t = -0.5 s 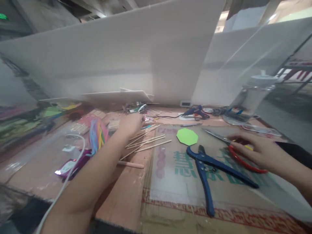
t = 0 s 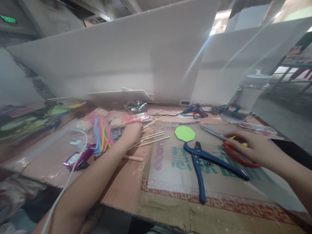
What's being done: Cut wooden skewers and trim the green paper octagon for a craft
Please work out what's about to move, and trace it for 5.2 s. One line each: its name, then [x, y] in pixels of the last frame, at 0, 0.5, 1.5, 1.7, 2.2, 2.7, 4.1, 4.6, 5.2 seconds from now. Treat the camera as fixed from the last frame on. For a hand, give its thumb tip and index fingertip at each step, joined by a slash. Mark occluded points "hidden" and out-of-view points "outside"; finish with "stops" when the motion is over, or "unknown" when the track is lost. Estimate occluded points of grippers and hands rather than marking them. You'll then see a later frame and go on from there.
bare wooden skewer: hidden [165, 120] [171, 127] [175, 128] [169, 141] [130, 123] hidden [169, 124] [174, 133]
clear plastic ruler: hidden hidden hidden hidden hidden hidden hidden [192, 119] [185, 139]
left hand: [145, 129]/[144, 133] [172, 120]/[167, 124] [174, 135]/[172, 134] [175, 138]/[175, 138] [168, 140]/[170, 119] [127, 107]/[126, 96] unknown
right hand: [227, 140]/[225, 137] [180, 144]/[177, 150] [164, 156]/[164, 164] [165, 156]/[166, 164] [166, 157]/[169, 158] [169, 144]/[169, 145] [196, 145]/[195, 145] [184, 131]/[185, 137] [187, 142]/[183, 142]

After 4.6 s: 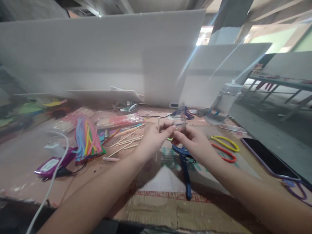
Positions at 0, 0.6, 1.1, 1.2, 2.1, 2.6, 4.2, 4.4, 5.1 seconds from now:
bare wooden skewer: [159, 125] [163, 133] [159, 153] [161, 152] [170, 150] [173, 152] [174, 152] stops
clear plastic ruler: [180, 120] [173, 139] [163, 159] [163, 157] [167, 161] [167, 161] hidden [155, 169] [167, 153]
lavender pen: [177, 124] [177, 124] [177, 124] [177, 124] [177, 124] [195, 119] [191, 156] [191, 155] [192, 167]
left hand: [181, 126]/[178, 130] [164, 130]/[160, 133] [151, 151]/[158, 150] [154, 153]/[158, 150] [150, 155]/[152, 153] [154, 154]/[156, 154] unknown
right hand: [172, 131]/[173, 137] [175, 142]/[171, 142] [170, 160]/[167, 156] [170, 159]/[168, 154] unknown

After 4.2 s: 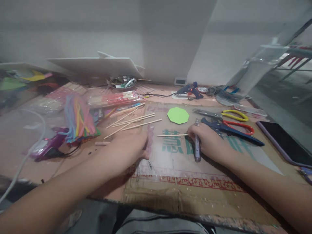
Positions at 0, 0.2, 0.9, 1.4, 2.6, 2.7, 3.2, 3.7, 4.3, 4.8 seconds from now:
clear plastic ruler: hidden [155, 154] [170, 136] stops
lavender pen: [197, 140] [198, 140] [197, 150] [196, 149] [195, 151] [195, 152] [194, 150] [194, 150] [194, 151] [195, 152]
right hand: [193, 136]/[191, 139] [194, 135]/[192, 138] [185, 146]/[184, 146] [189, 143]/[183, 142] [191, 144]/[184, 145] [190, 145]/[184, 145] [190, 144]/[184, 145] [188, 145]/[184, 145] [192, 145]/[183, 144] [193, 144]/[184, 145]

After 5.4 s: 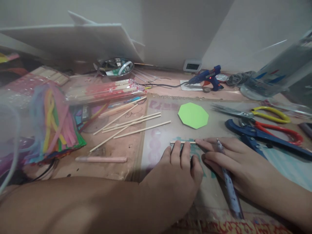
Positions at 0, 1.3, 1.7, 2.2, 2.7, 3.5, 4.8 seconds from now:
clear plastic ruler: [183, 147] [190, 149] [190, 150] [191, 150] [190, 150] [192, 147] [192, 147]
lavender pen: [229, 179] [258, 150] [261, 137] [246, 153] [255, 145] [224, 159] [225, 160]
left hand: [194, 174]/[195, 157] [189, 174]/[193, 157] [188, 175]/[194, 157] [186, 177]/[193, 159] [187, 175]/[194, 159] [193, 173]/[193, 156] [193, 171]/[194, 157]
right hand: [213, 161]/[204, 161] [204, 136]/[201, 137] [208, 134]/[216, 140] [208, 138]/[210, 139] [218, 140]/[215, 135] [206, 142]/[194, 143] [208, 144]/[196, 144]

